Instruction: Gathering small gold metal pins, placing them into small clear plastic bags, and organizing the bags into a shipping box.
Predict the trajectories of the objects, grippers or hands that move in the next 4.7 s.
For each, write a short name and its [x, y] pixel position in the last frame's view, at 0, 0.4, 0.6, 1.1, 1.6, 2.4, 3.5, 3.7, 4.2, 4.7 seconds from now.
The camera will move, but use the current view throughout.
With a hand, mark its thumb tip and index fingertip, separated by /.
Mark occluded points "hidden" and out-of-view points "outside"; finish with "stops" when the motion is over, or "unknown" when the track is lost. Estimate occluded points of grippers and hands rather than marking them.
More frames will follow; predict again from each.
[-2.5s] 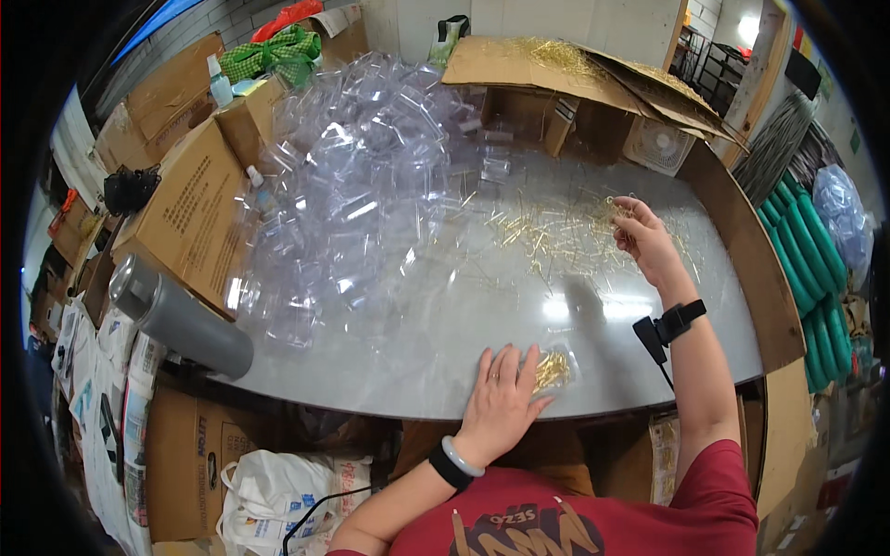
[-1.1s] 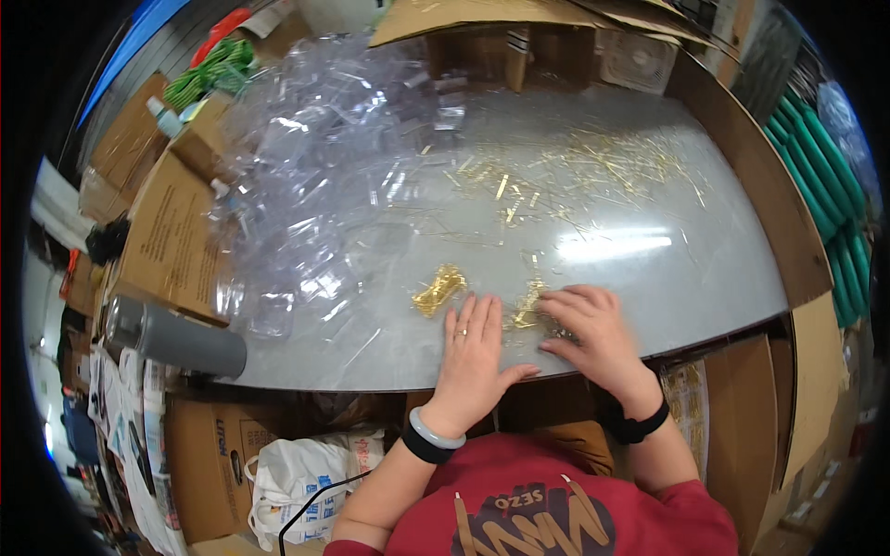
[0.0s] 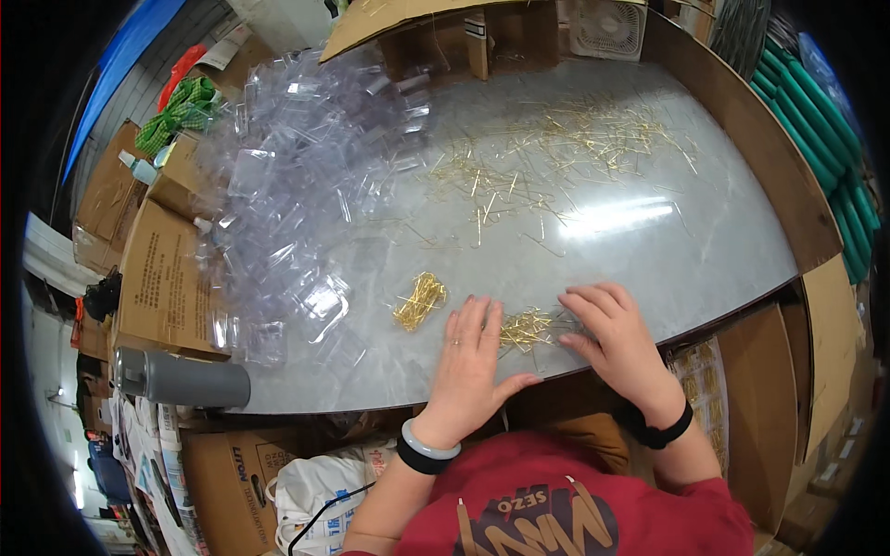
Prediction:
bunch of gold pins: [526, 329] [518, 327] [521, 330] [526, 331] [502, 343] hidden [513, 338] [516, 337] [510, 332] [504, 339]
left hand: [527, 371]/[500, 302] [517, 355]/[504, 301] [504, 351]/[503, 303] [519, 356]/[506, 306] [499, 359]/[487, 299] [402, 338]/[392, 300] [501, 353]/[496, 309] [499, 358]/[502, 315] [505, 369]/[497, 315] [495, 362]/[488, 321]
right hand: [572, 332]/[565, 302] [547, 331]/[538, 309] [538, 350]/[525, 303] [568, 338]/[562, 322] [515, 363]/[502, 317] [455, 339]/[460, 322] [527, 365]/[515, 314] [511, 356]/[507, 294] [526, 343]/[505, 302] [503, 370]/[494, 306]

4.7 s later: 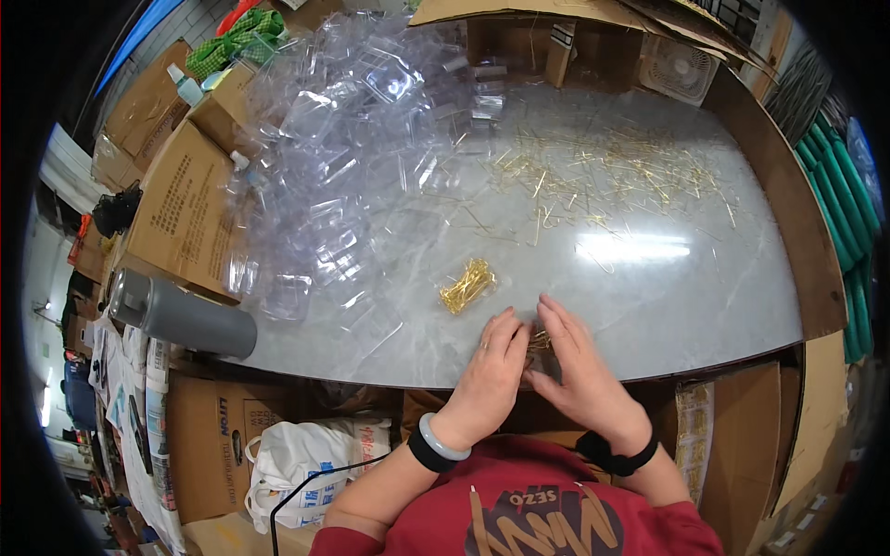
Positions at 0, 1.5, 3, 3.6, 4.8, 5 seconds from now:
small clear plastic pack of gold pins: [467, 285] [467, 285] [511, 382] [515, 390] [534, 428] [535, 431]
bunch of gold pins: [538, 341] [527, 346] [563, 320] [563, 320] [555, 324] [541, 335]
left hand: [522, 362]/[525, 321] [460, 348]/[459, 334] [496, 372]/[499, 338] [504, 379]/[510, 344] [509, 397]/[531, 393] [509, 400]/[536, 399]
right hand: [532, 370]/[540, 307] [563, 358]/[539, 332] [509, 399]/[523, 355] [544, 391]/[547, 363] [579, 334]/[572, 315] [569, 344]/[557, 325]

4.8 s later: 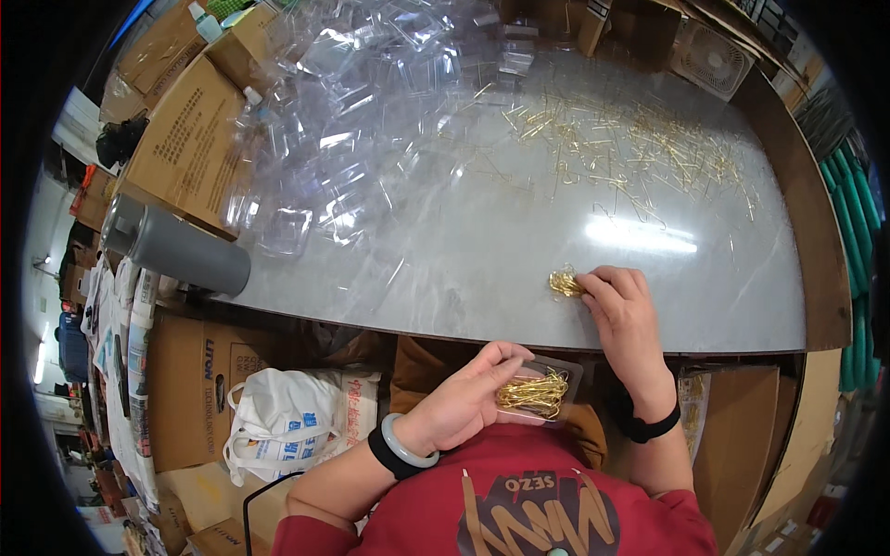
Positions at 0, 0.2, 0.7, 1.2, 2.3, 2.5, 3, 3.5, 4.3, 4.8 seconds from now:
small clear plastic pack of gold pins: [534, 392] [534, 395] [525, 386] [532, 340] [539, 299] [537, 299] [536, 299] [517, 303] [517, 304] [542, 293]
bunch of gold pins: [566, 284] [550, 294] [521, 378] hidden hidden hidden hidden hidden hidden hidden
left hand: [510, 357]/[533, 356] [508, 362]/[536, 365] [499, 356]/[531, 357] [507, 306]/[530, 297] [521, 305]/[526, 273] [518, 304]/[523, 273] [523, 312]/[521, 281] [514, 310]/[514, 271] [450, 315]/[487, 243] [523, 311]/[516, 260]
right hand: [588, 300]/[584, 278] [577, 308]/[568, 286] [552, 391]/[538, 362] [562, 346]/[552, 314] [556, 308]/[565, 265] [560, 295]/[568, 271] [561, 282]/[567, 274] [527, 308]/[542, 265] [494, 335]/[522, 273] [532, 323]/[560, 257]

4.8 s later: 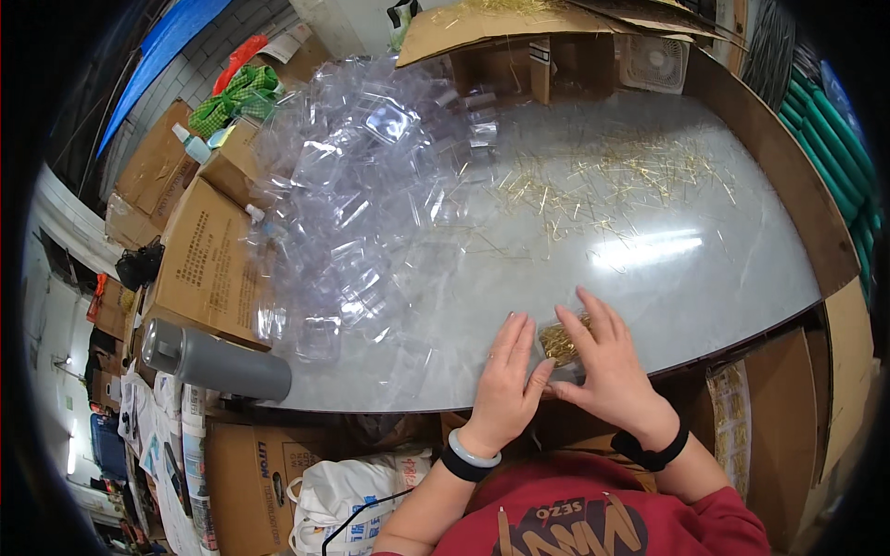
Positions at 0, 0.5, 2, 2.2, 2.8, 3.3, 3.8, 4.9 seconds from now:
small clear plastic pack of gold pins: [560, 343] [570, 344] [555, 360] [552, 362] [561, 361] [550, 363] [560, 362] [570, 350]
left hand: [547, 363]/[530, 320] [560, 370]/[547, 320] [555, 392]/[534, 322] [557, 406]/[528, 314] [559, 387]/[546, 319] [547, 398]/[520, 311] [534, 388]/[503, 301] [563, 373]/[554, 322]
right hand: [558, 371]/[567, 308] [576, 363]/[586, 304] [562, 385]/[569, 329] [547, 393]/[566, 326] [576, 362]/[569, 325] [550, 398]/[560, 332] [559, 378]/[579, 321] [569, 371]/[587, 302]

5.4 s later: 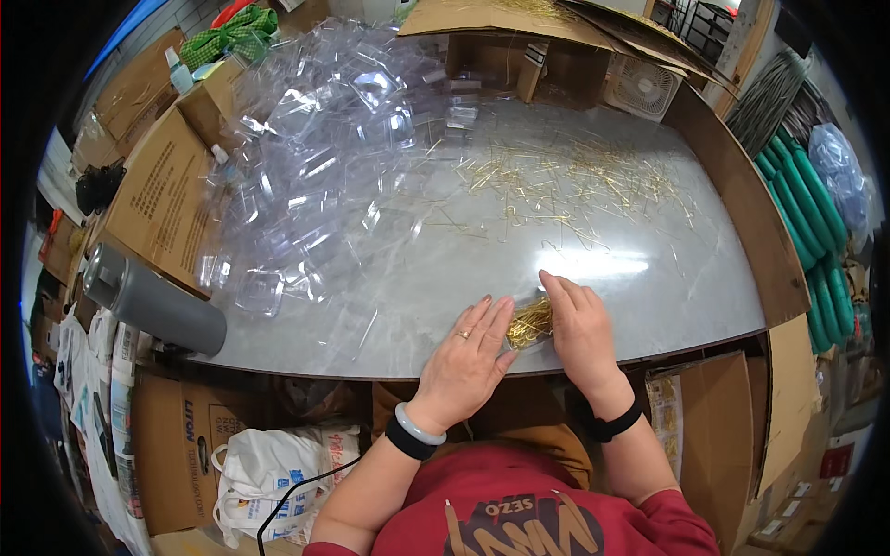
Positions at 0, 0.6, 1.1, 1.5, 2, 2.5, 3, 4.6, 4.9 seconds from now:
small clear plastic pack of gold pins: [530, 322] [536, 323] [697, 404] [669, 527] outside outside [618, 555] hidden hidden
left hand: [511, 355]/[509, 302] [505, 357]/[501, 299] [449, 337]/[445, 287] [430, 305]/[430, 265] [418, 297]/[416, 260] [424, 308]/[422, 269] [419, 319]/[418, 279] unknown
right hand: [556, 307]/[548, 271] [562, 301]/[557, 280] [705, 393]/[705, 373] [673, 522]/[676, 517] [618, 555]/[620, 552] outside [649, 519]/[651, 520] [519, 327]/[521, 283] [518, 322]/[524, 291]

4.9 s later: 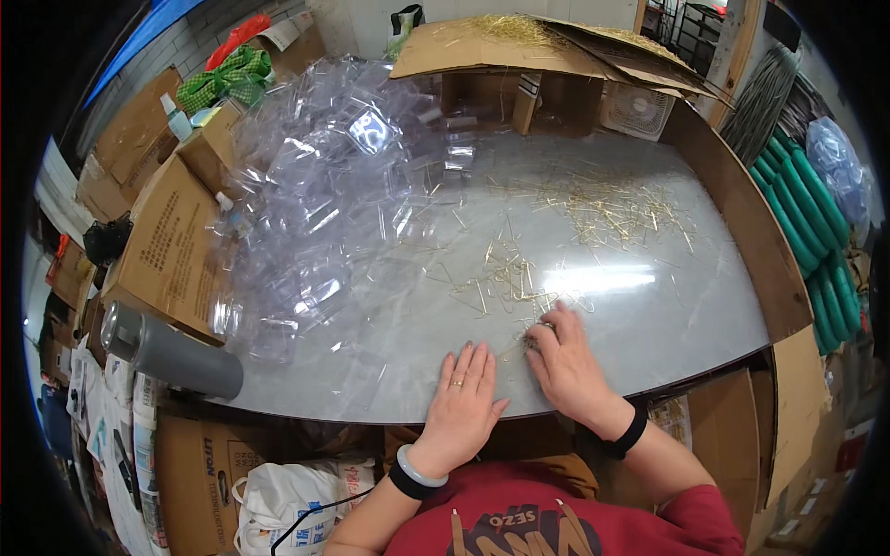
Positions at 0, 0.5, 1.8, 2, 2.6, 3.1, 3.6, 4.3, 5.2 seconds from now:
bunch of gold pins: [517, 278] [517, 288] [523, 347] [520, 352] [503, 369] [506, 361] [518, 369] [521, 377] [490, 379]
left hand: [505, 402]/[489, 355] [486, 399]/[486, 363] [509, 389]/[495, 345] [511, 389]/[493, 343] [517, 408]/[481, 332] [511, 387]/[487, 329] [511, 403]/[493, 342] [513, 400]/[518, 350] [483, 398]/[474, 361]
right hand: [523, 363]/[528, 333] [520, 368]/[523, 336] [533, 289]/[557, 280] [515, 305]/[542, 281] [526, 372]/[505, 348] [507, 348]/[494, 323] [534, 394]/[529, 349] [527, 393]/[538, 348] [506, 407]/[500, 362]

